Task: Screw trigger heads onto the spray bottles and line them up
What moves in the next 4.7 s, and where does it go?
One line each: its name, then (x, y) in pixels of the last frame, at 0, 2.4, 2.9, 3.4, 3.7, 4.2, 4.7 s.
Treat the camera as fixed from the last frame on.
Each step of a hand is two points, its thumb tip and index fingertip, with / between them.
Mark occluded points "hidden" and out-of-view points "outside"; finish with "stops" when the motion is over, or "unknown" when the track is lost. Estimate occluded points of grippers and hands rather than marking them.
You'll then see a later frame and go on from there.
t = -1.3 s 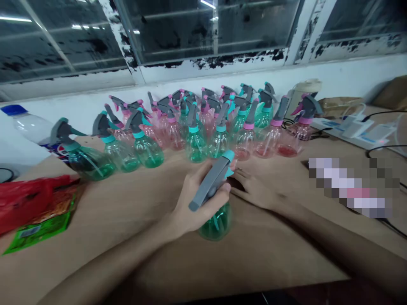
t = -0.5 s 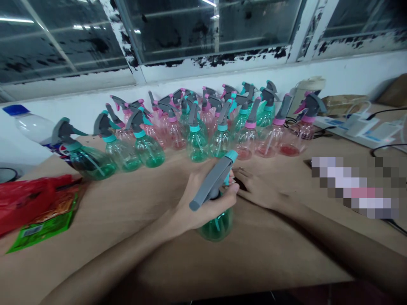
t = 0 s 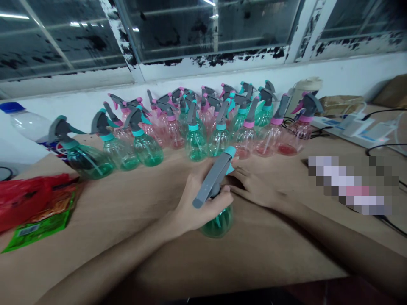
green spray bottle with grey trigger: (216, 201) (218, 205) (217, 206) (207, 195) (178, 171) (168, 155) (170, 140)
left hand: (226, 189)/(232, 174) (241, 198)/(243, 169) (239, 196)/(245, 171) (225, 182)/(222, 164) (188, 160)/(180, 156) (173, 143)/(168, 144) (175, 128)/(169, 129)

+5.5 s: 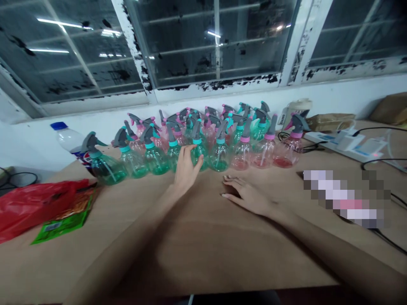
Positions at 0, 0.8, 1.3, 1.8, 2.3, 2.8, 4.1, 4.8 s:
green spray bottle with grey trigger: (198, 148) (198, 148) (198, 148) (198, 148) (199, 177) (211, 200) (216, 195) (214, 196)
left hand: (200, 155)/(198, 147) (184, 157)/(169, 147) (182, 160)/(170, 146) (208, 156)/(188, 155) (208, 191)/(186, 186) (217, 225)/(197, 184) (226, 185)/(229, 181) (223, 188)/(225, 187)

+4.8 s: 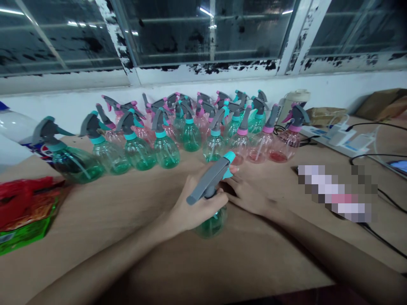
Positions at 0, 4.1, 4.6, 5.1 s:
left hand: (220, 191)/(223, 190) (222, 193)/(231, 184) (226, 190)/(223, 174) (233, 191)/(221, 166)

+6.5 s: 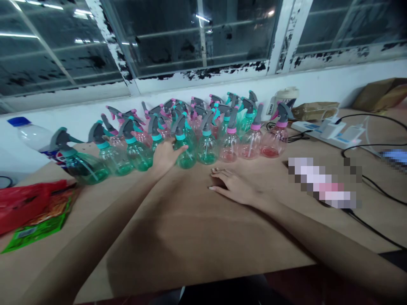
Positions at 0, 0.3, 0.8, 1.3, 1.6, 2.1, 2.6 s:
green spray bottle with grey trigger: (207, 141) (207, 141) (207, 141) (208, 140) (208, 150) (209, 192) (209, 192)
left hand: (187, 146)/(180, 144) (188, 143)/(178, 137) (196, 151)/(190, 145) (217, 149)/(199, 148) (217, 161)/(196, 157) (219, 216)/(192, 200) (222, 198)/(214, 151)
right hand: (211, 188)/(210, 176) (211, 190)/(209, 177) (211, 190)/(210, 177) (214, 182)/(213, 174) (224, 166)/(227, 159) (222, 169)/(217, 176) (218, 171)/(215, 176)

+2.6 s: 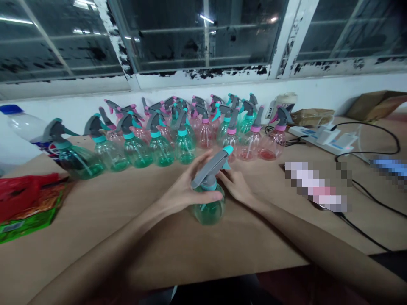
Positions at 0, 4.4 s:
left hand: (221, 197)/(214, 150) (214, 178)/(218, 167)

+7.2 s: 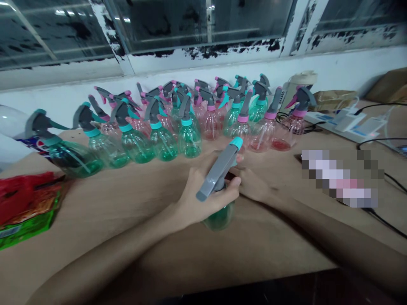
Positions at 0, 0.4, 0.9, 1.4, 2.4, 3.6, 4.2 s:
green spray bottle with grey trigger: (218, 191) (220, 191) (219, 193) (221, 194) (219, 154) (220, 128) (216, 130)
left hand: (236, 180)/(241, 159) (232, 179)/(238, 160) (236, 179)/(238, 167) (244, 182)/(238, 157) (231, 158)/(216, 148) (228, 136)/(215, 117) (218, 137)/(208, 124)

